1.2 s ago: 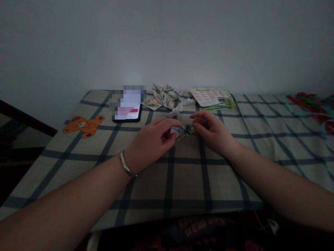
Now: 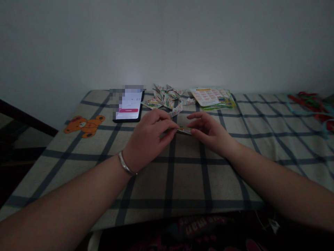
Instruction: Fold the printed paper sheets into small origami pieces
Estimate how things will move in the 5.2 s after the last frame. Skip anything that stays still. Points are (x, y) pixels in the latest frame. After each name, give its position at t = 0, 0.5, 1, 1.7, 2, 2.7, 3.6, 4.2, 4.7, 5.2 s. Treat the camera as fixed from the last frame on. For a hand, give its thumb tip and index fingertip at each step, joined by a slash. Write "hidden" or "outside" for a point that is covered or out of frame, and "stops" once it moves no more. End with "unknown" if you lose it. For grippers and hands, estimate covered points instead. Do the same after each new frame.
small folded printed paper piece: (184, 131) (184, 133) (181, 123) (180, 123) (181, 125) (182, 129) stops
left hand: (175, 129)/(178, 128) (176, 133)/(180, 131) (172, 128)/(174, 120) (168, 126)/(169, 127) (168, 128)/(169, 128) (176, 132)/(174, 131) (175, 130)/(175, 130) (175, 131)/(172, 133) (177, 133)/(173, 135) (176, 133)/(178, 131)
right hand: (189, 133)/(187, 120) (189, 137)/(189, 134) (191, 129)/(195, 127) (194, 128)/(194, 129) (195, 129)/(197, 130) (192, 130)/(191, 128) (190, 128)/(191, 129) (191, 131)/(190, 132) (193, 133)/(191, 132) (191, 134)/(187, 134)

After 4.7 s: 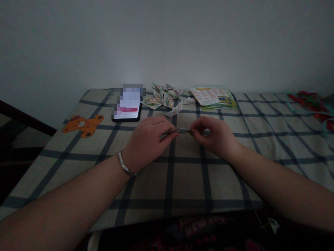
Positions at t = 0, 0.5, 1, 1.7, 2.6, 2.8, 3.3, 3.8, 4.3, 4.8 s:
left hand: (177, 133)/(173, 135) (176, 132)/(177, 130) (177, 134)/(181, 132) (177, 135)/(183, 122) (175, 133)/(172, 133) (175, 132)/(172, 133) (176, 133)/(173, 133) (178, 135)/(176, 137) stops
right hand: (193, 133)/(191, 132) (191, 134)/(187, 134) (191, 132)/(188, 133) (190, 134)/(189, 134) (191, 136)/(190, 136) (191, 134)/(188, 135) (189, 135)/(188, 135) (189, 134)/(184, 135) (190, 136)/(187, 137) (191, 133)/(190, 134)

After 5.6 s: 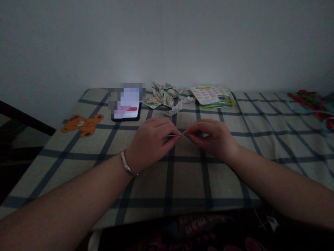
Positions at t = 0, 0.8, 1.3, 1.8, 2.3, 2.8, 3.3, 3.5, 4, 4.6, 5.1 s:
small folded printed paper piece: (177, 135) (179, 138) (181, 132) (179, 125) (182, 122) (181, 124) (177, 125) (173, 123) (171, 132) (176, 150) (173, 152)
left hand: (179, 136)/(177, 137) (182, 137)/(182, 138) (178, 135)/(177, 134) (174, 130)/(168, 132) (170, 127)/(169, 126) (174, 125)/(173, 125) (169, 120)/(169, 121) (165, 117)/(168, 115) (167, 118)/(164, 109) (182, 139)/(180, 125) (182, 141)/(184, 127)
right hand: (188, 135)/(186, 136) (190, 137)/(188, 139) (192, 133)/(192, 135) (194, 130)/(194, 130) (196, 128)/(196, 128) (191, 131)/(192, 131) (188, 134)/(188, 134) (188, 134)/(184, 132) (191, 129)/(186, 126) (187, 138)/(184, 136) (186, 141)/(184, 142)

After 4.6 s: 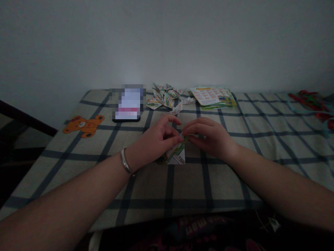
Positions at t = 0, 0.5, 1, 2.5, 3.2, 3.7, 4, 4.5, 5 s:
small folded printed paper piece: (176, 151) (174, 153) (179, 135) (183, 138) (185, 136) (178, 135) (178, 137) (181, 138) (184, 131)
left hand: (182, 140)/(180, 126) (183, 141)/(184, 128) (185, 145)/(182, 137) (180, 142)/(182, 144) (182, 142)/(185, 144) (180, 135)/(178, 135) (181, 137)/(179, 137) (181, 138)/(179, 139) (178, 134)/(178, 134)
right hand: (188, 139)/(184, 137) (187, 142)/(185, 142) (191, 135)/(190, 136) (186, 141)/(191, 138) (185, 138)/(189, 132) (187, 137)/(187, 136) (187, 135)/(186, 138) (189, 136)/(188, 140) (191, 132)/(192, 134)

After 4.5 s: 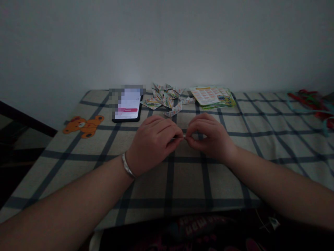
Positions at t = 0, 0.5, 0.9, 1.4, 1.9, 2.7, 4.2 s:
small folded printed paper piece: (180, 137) (183, 131) (183, 125) (180, 131) (181, 131) (182, 128) (181, 134)
left hand: (181, 137)/(179, 139) (177, 134)/(177, 134) (174, 128)/(175, 128) (176, 126)/(174, 123) (176, 129)/(178, 123) (181, 136)/(181, 121) (177, 136)/(182, 127)
right hand: (188, 136)/(188, 140) (190, 132)/(191, 134) (191, 129)/(195, 128) (185, 131)/(187, 128) (182, 133)/(185, 130) (183, 132)/(186, 127) (189, 133)/(186, 131)

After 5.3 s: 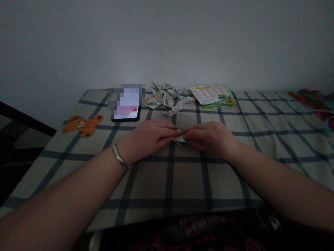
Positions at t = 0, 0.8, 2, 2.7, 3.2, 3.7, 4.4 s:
left hand: (176, 138)/(184, 134) (175, 140)/(180, 134) (171, 143)/(177, 136) (167, 145)/(170, 145) (171, 143)/(167, 143) (173, 143)/(171, 140) (171, 142)/(168, 143)
right hand: (187, 140)/(184, 141) (186, 145)/(182, 144) (187, 145)/(188, 146) (187, 144)/(186, 143) (185, 143)/(182, 142) (183, 147)/(182, 144) (183, 146)/(183, 143)

